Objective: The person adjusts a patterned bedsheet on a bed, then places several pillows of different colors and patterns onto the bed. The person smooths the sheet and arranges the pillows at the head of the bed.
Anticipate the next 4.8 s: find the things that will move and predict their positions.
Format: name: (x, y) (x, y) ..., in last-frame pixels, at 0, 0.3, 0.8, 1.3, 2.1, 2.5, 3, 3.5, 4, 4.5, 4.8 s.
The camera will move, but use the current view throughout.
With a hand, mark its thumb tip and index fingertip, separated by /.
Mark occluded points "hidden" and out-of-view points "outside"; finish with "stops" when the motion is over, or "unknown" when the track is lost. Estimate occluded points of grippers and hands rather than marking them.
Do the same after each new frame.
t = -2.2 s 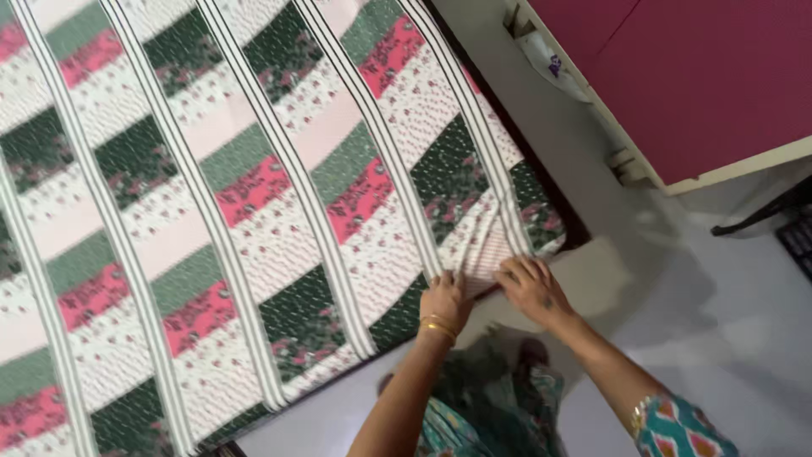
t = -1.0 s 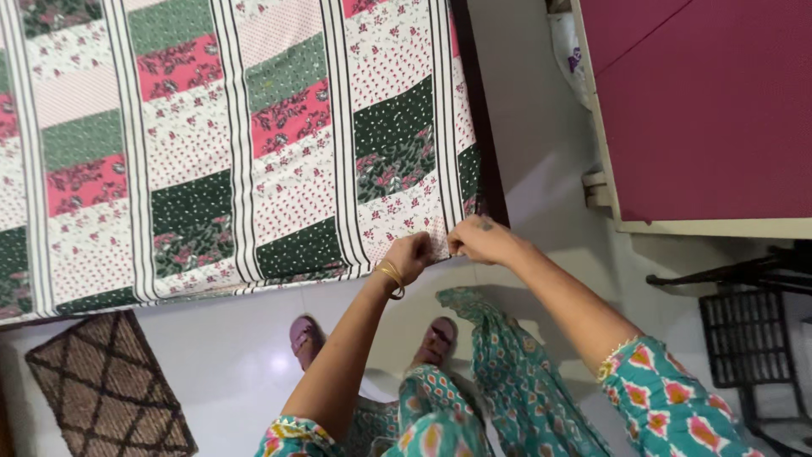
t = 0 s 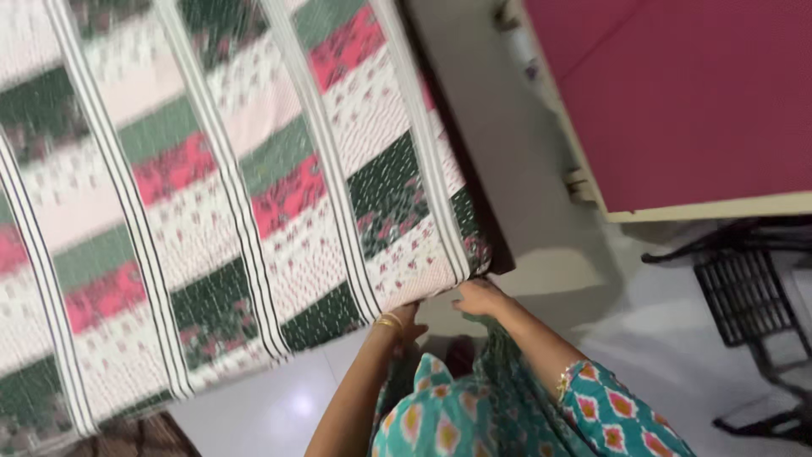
patchwork bedsheet: (216, 178) (74, 229) stops
fluffy yellow cushion: hidden hidden hidden outside outside outside outside outside (808, 447) outside outside
left hand: (429, 327)/(423, 294) (395, 262)/(407, 232) (517, 214)/(504, 218) outside outside outside outside outside outside outside outside
right hand: (453, 307)/(453, 296) (498, 291)/(495, 285) (739, 382)/(726, 385) outside outside outside outside outside (648, 349)/(632, 329) (470, 423)/(450, 399) (314, 410)/(305, 382)

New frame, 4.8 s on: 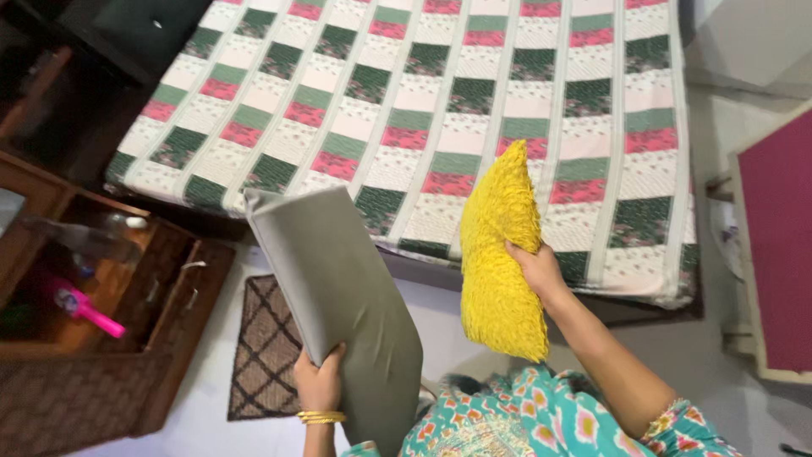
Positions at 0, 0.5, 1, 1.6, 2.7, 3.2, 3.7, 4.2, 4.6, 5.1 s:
fluffy yellow cushion: (504, 260) (412, 175) (296, 77) outside outside outside outside outside outside (258, 6)
flat gray pillow: (345, 311) (281, 243) (185, 195) (173, 133) (279, 31) outside outside stops
left hand: (338, 344)/(330, 337) (270, 269)/(261, 268) (188, 221)/(173, 219) (150, 169)/(145, 155) outside outside outside outside outside outside
right hand: (508, 243)/(504, 236) (449, 183)/(448, 178) (351, 98)/(352, 97) (270, 15)/(278, 16) (286, 30)/(289, 33) outside outside (265, 20)/(280, 32) outside (293, 23)/(316, 24)

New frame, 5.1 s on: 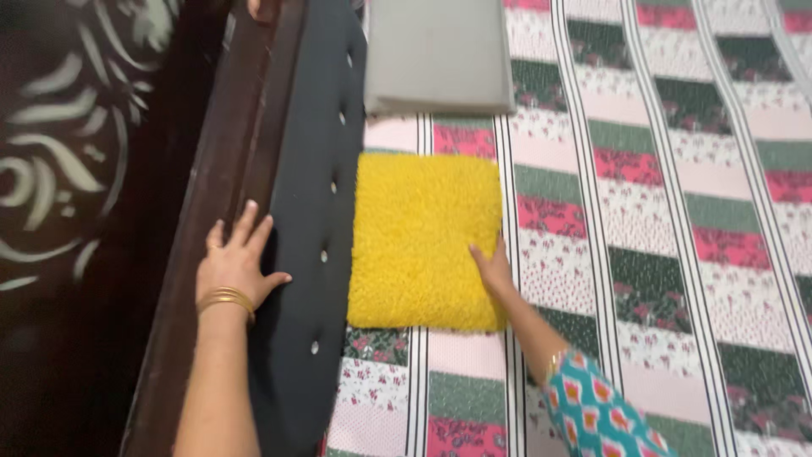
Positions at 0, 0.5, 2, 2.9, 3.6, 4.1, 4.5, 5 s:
fluffy yellow cushion: (426, 241) (413, 186) (413, 186) hidden hidden hidden hidden hidden
left hand: (289, 279)/(270, 213) (425, 351)/(423, 321) outside outside outside outside unknown
right hand: (472, 248)/(498, 235) (566, 354)/(545, 362) outside outside unknown

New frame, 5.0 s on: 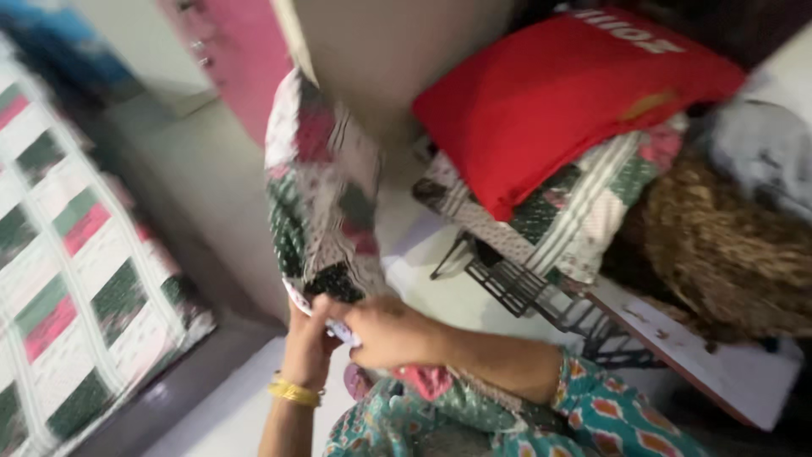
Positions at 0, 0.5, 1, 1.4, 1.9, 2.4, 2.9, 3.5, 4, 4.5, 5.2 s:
patchwork pillow: (332, 228) (307, 377) (210, 379) (269, 424) (271, 402) (348, 331) (327, 333) outside outside outside outside
red pillow with white lettering: (565, 102) (565, 102) (565, 102) (565, 102) (565, 102) (577, 107) (634, 94) (318, 277) (155, 306) outside outside
left hand: (321, 298)/(310, 264) (293, 396)/(295, 386) (178, 454)/(179, 423) outside (181, 430)/(204, 397) (295, 334)/(310, 305) (301, 343)/(310, 321) outside outside outside outside
right hand: (354, 352)/(316, 309) (319, 409)/(298, 390) (323, 333)/(324, 330) (305, 343)/(308, 340) (367, 312)/(372, 296) (589, 158)/(607, 155) (568, 187)/(590, 164) (430, 232)/(408, 216) (243, 240)/(221, 219) outside outside

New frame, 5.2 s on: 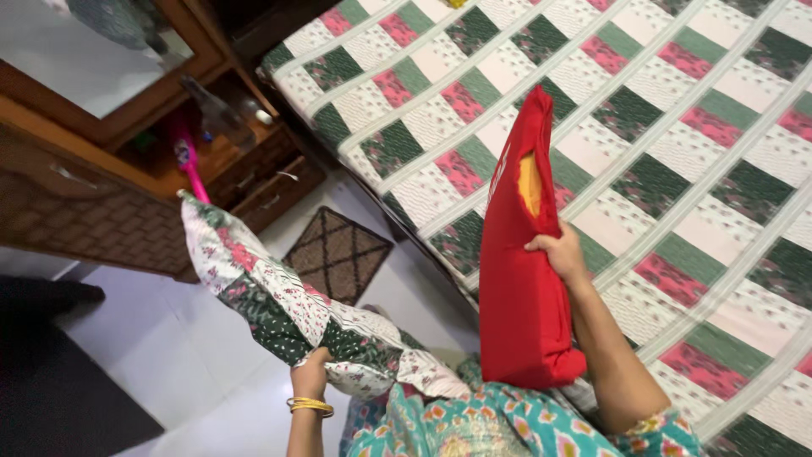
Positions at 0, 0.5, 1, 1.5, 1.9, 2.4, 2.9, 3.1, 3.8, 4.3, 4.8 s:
patchwork pillow: (304, 317) (225, 177) (219, 27) outside outside outside outside outside outside outside hidden
red pillow with white lettering: (523, 254) (405, 88) outside outside outside outside outside outside outside outside hidden
left hand: (327, 354)/(326, 353) (279, 251)/(280, 251) (282, 135)/(277, 130) outside outside outside outside outside outside (386, 60)/(406, 57) (427, 147)/(451, 149)
right hand: (534, 244)/(533, 225) (425, 72)/(433, 57) (387, 18)/(397, 18) outside outside (374, 5)/(391, 22) (380, 18)/(394, 35) outside/(392, 23) (354, 21)/(365, 20) (401, 86)/(396, 94) (446, 194)/(423, 201)

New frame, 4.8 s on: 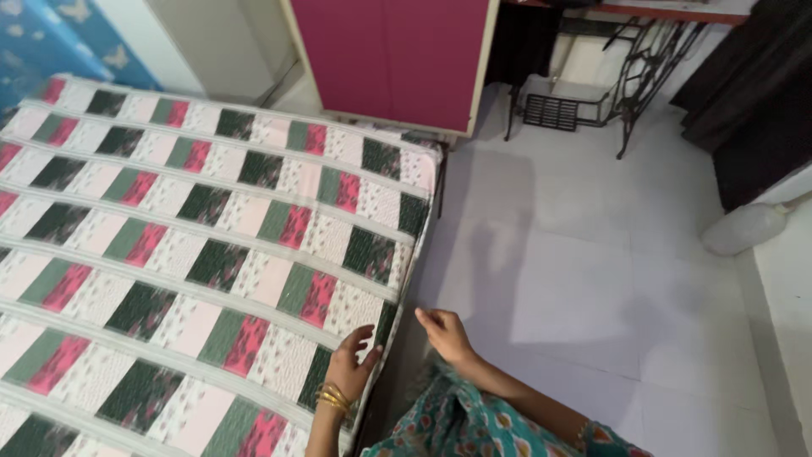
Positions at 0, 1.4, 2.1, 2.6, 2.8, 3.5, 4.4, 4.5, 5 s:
patchwork pillow: hidden outside outside outside outside (580, 56) (590, 107) (596, 109) (609, 204)
black pillow: hidden outside outside outside outside outside outside outside (565, 110)
left hand: (377, 349)/(369, 328) (544, 88)/(541, 78) (561, 19)/(555, 15) (565, 17)/(556, 16) (565, 13)/(551, 15) (554, 59)/(550, 67) (604, 75)/(592, 83) (602, 78)/(591, 85) (629, 165)/(623, 176)
right hand: (418, 309)/(429, 331) (627, 80)/(622, 93) outside outside outside outside outside outside (606, 76)/(575, 83)

